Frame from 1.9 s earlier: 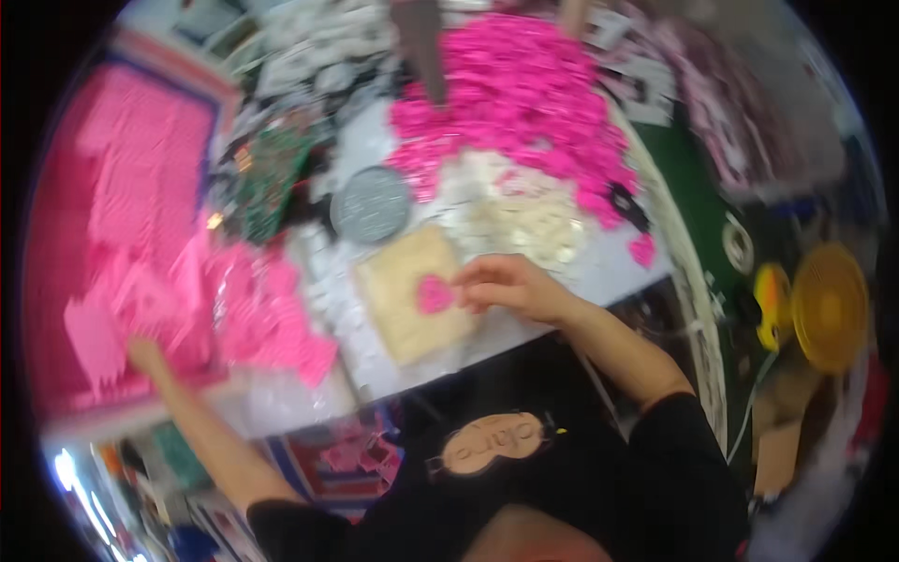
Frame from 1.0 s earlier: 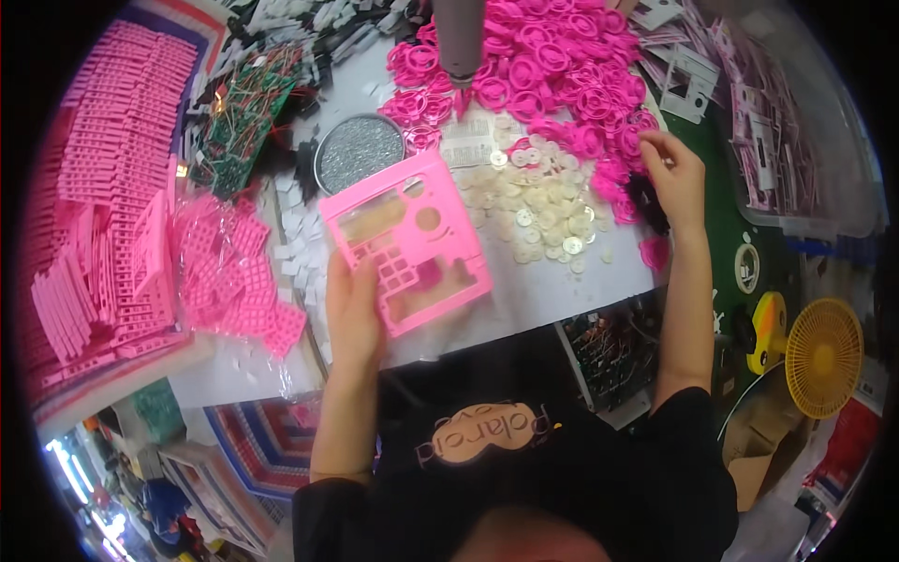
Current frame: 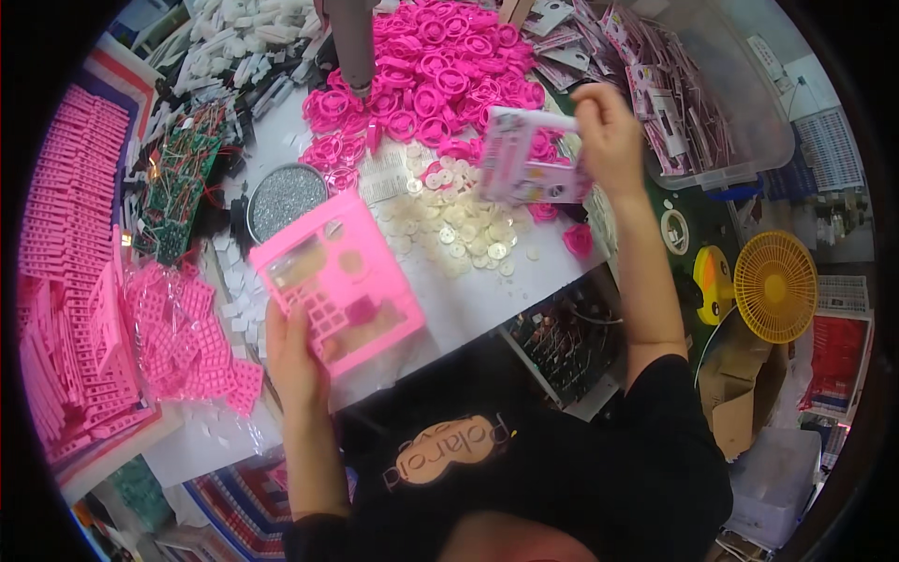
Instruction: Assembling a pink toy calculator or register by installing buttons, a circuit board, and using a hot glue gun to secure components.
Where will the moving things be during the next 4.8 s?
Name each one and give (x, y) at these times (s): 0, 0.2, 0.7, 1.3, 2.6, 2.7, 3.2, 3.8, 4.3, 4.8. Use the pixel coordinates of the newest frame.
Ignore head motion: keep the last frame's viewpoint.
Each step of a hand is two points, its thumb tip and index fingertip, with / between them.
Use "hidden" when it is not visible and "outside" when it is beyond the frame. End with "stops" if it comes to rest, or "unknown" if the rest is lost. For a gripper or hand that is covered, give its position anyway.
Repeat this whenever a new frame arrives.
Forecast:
pink plastic front panel frame: (339, 282) (352, 276) (353, 290) (349, 292) (329, 277) (324, 289) (280, 249) (341, 304) stops
Hello Kitty printed face card: (534, 156) (463, 286) (340, 314) (344, 320) (318, 299) (314, 309) (284, 282) hidden hidden hidden
left hand: (291, 304)/(292, 281) (293, 284)/(317, 261) (323, 331)/(305, 291) (342, 334)/(266, 302) (255, 313)/(280, 315) (238, 300)/(262, 303) (220, 314)/(216, 293) (332, 389)/(333, 366) (369, 364)/(357, 323) (369, 361)/(356, 324)
right hand: (582, 103)/(575, 96) (444, 184)/(423, 173) (395, 323)/(371, 283) (398, 359)/(358, 304) (396, 346)/(371, 301) (397, 346)/(370, 304) (364, 264)/(340, 243) (405, 304)/(364, 269) (407, 213)/(396, 198) (390, 209)/(380, 203)

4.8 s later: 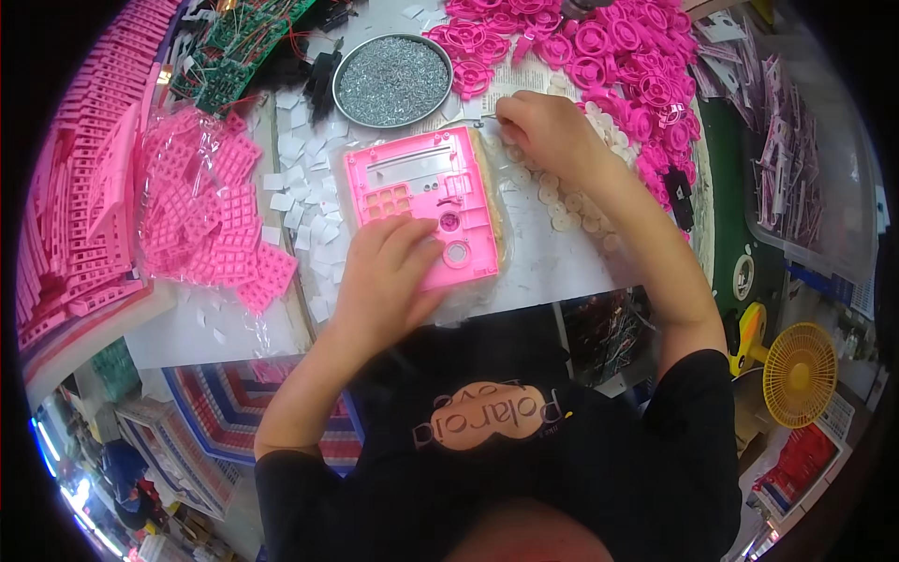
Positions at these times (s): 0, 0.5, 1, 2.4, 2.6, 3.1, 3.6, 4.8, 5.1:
small white plastic disc: hidden (484, 198) (452, 223) stops
grey electric screwdriver: hidden hidden hidden hidden hidden (668, 122) (645, 236) (697, 97) (671, 2)
pink button keypad: (265, 277) (265, 277) (265, 277) (265, 277) (265, 277) (265, 277) (265, 277) (277, 272) (308, 272)
left hand: (434, 289)/(439, 243) (473, 229)/(477, 254) (433, 271)/(428, 242) (388, 77)/(377, 80) (400, 76)/(384, 82) (443, 193)/(443, 191) (459, 258)/(457, 251) (288, 281)/(272, 267) (272, 274)/(291, 260)
right hand: (510, 127)/(501, 116) (496, 194)/(491, 180) (463, 216)/(467, 208) (539, 121)/(566, 94) outside (596, 135)/(550, 51) (529, 270)/(531, 186) (634, 102)/(604, 29) (615, 112)/(691, 66)

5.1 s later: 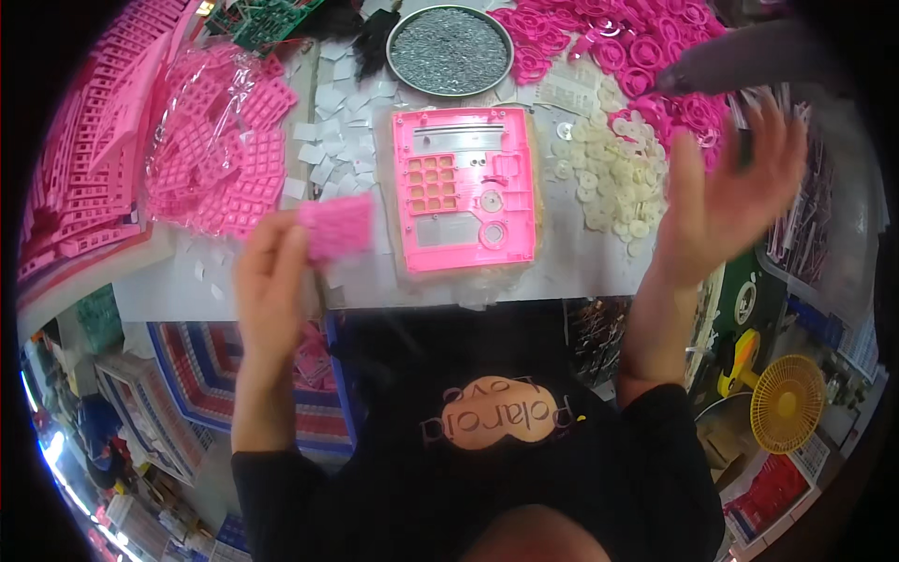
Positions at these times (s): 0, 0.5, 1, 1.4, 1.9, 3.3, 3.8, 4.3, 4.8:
pink button keypad: (336, 229) (419, 293) (421, 187) (423, 175) (427, 181) hidden (437, 184) stops
brown and green circuit board with wires: hidden hidden hidden hidden hidden (358, 151) (333, 176) (343, 185) (393, 291)
left hand: (292, 228)/(314, 216) (403, 255)/(426, 255) (365, 239)/(368, 223) (342, 180)/(338, 165) (273, 18)/(229, 37) (344, 184)/(341, 136) (332, 193)/(336, 143) (317, 210)/(372, 165) (399, 312)/(413, 278)
right hand: (688, 128)/(760, 105) (469, 295)/(459, 281) (435, 170)/(435, 147) (448, 296)/(424, 199) (449, 294)/(422, 203) (413, 130)/(385, 112) (510, 99)/(457, 79) (432, 157)/(405, 103) (593, 301)/(581, 300)

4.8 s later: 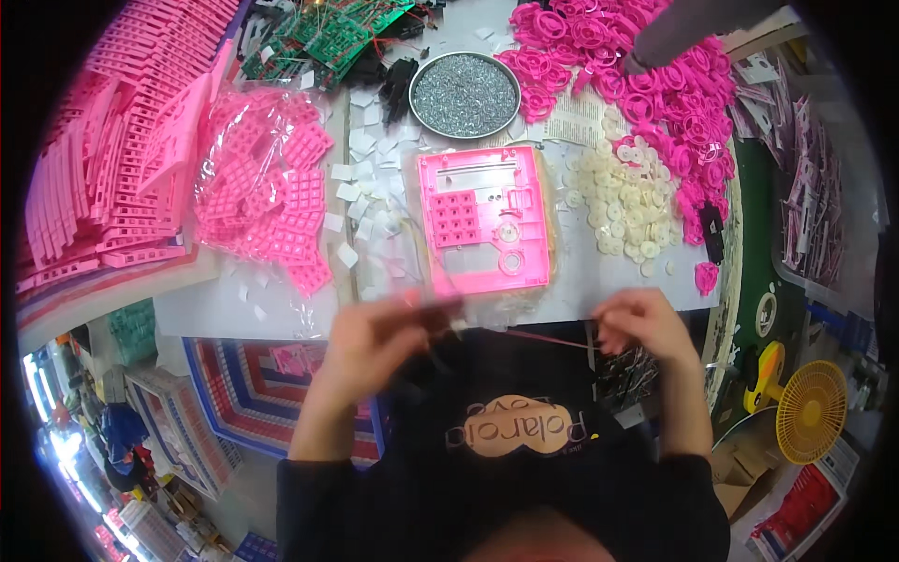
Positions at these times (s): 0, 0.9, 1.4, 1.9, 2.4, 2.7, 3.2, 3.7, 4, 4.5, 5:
grey electric screwdriver: (688, 25) (688, 25) (688, 25) (688, 25) (688, 25) (674, 31) (647, 43) (615, 60) (583, 174) (558, 191) (564, 226)
brown and green circuit board with wires: (421, 315) (461, 220) (448, 214) (454, 211) (454, 219) (454, 217) (452, 217) (453, 217) (452, 214) (448, 219) (444, 219)
left hand: (426, 332)/(438, 301) (462, 340)/(450, 274) (470, 299)/(455, 243) (442, 271)/(446, 237) (462, 75)/(446, 76) (458, 60)/(429, 69) (450, 241)/(446, 240) (457, 247)/(456, 244) (462, 250)/(457, 246) (472, 275)/(449, 200) (457, 270)/(444, 196)
right hand: (606, 317)/(596, 317) (466, 220)/(458, 196) (471, 208)/(454, 149) (480, 255)/(460, 217) (481, 263)/(457, 223) (484, 255)/(456, 217) (548, 214)/(516, 181) (520, 109)/(500, 48) (479, 220)/(466, 165) (455, 229)/(454, 188) (440, 259)/(439, 227)

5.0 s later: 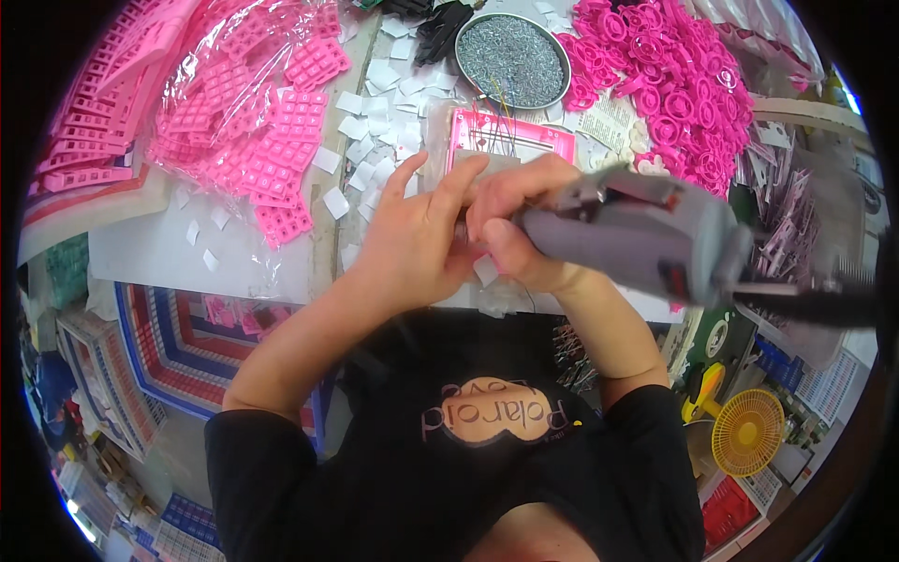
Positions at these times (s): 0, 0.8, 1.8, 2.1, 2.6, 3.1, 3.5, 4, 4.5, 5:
grey electric screwdriver: (629, 235) (755, 223) (764, 279) (755, 220) (683, 168) (658, 161) (707, 199) (624, 122) (668, 107) (712, 82)
left hand: (467, 244)/(484, 160) (506, 62)/(499, 54) (515, 235)/(522, 224) (497, 57)/(486, 46) (510, 40)/(489, 42) (481, 182)/(479, 181) (469, 203)/(470, 197) (414, 206)/(409, 200) (427, 300)/(418, 289) (469, 228)/(465, 224)
right hand: (473, 231)/(481, 195) (680, 212)/(682, 146) (688, 273)/(691, 194) (668, 198)/(672, 133) (562, 154)/(569, 119) (526, 151)/(541, 120) (569, 190)/(570, 125) (467, 133)/(482, 103) (490, 122)/(512, 80) (602, 168)/(639, 120)

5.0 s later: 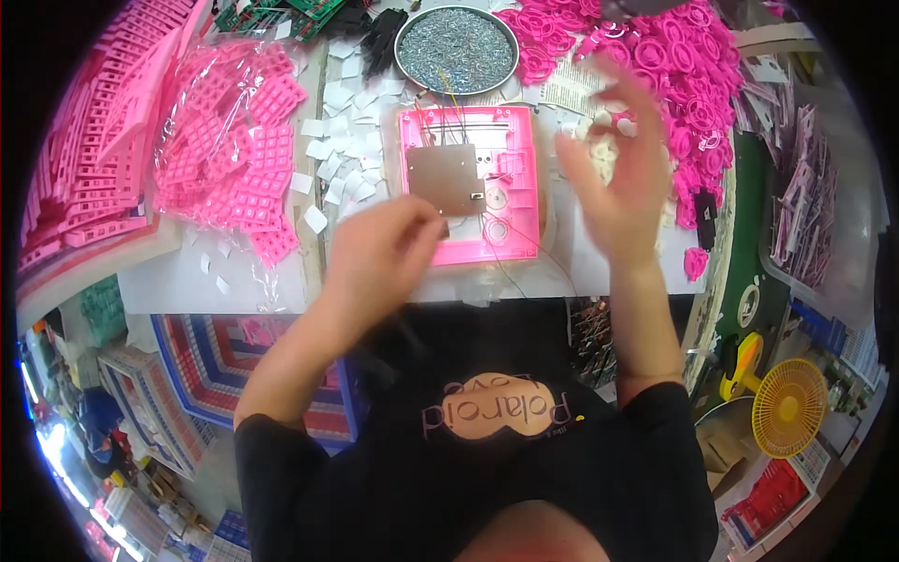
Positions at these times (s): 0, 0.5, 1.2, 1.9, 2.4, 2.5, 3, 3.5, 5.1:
left hand: (435, 222)/(433, 220) (420, 224)/(428, 225) (417, 242)/(417, 236) (453, 248)/(452, 241) (438, 224)/(442, 210) (434, 225)/(439, 206) (435, 227)/(435, 222) (384, 252)/(377, 228) (424, 230)/(432, 203)
right hand: (550, 135)/(576, 73) (445, 218)/(444, 212) (450, 225)/(438, 201) (473, 247)/(473, 233) (458, 254)/(453, 242) (458, 251)/(451, 236) (466, 255)/(455, 244) (457, 272)/(450, 240) (494, 257)/(499, 249)

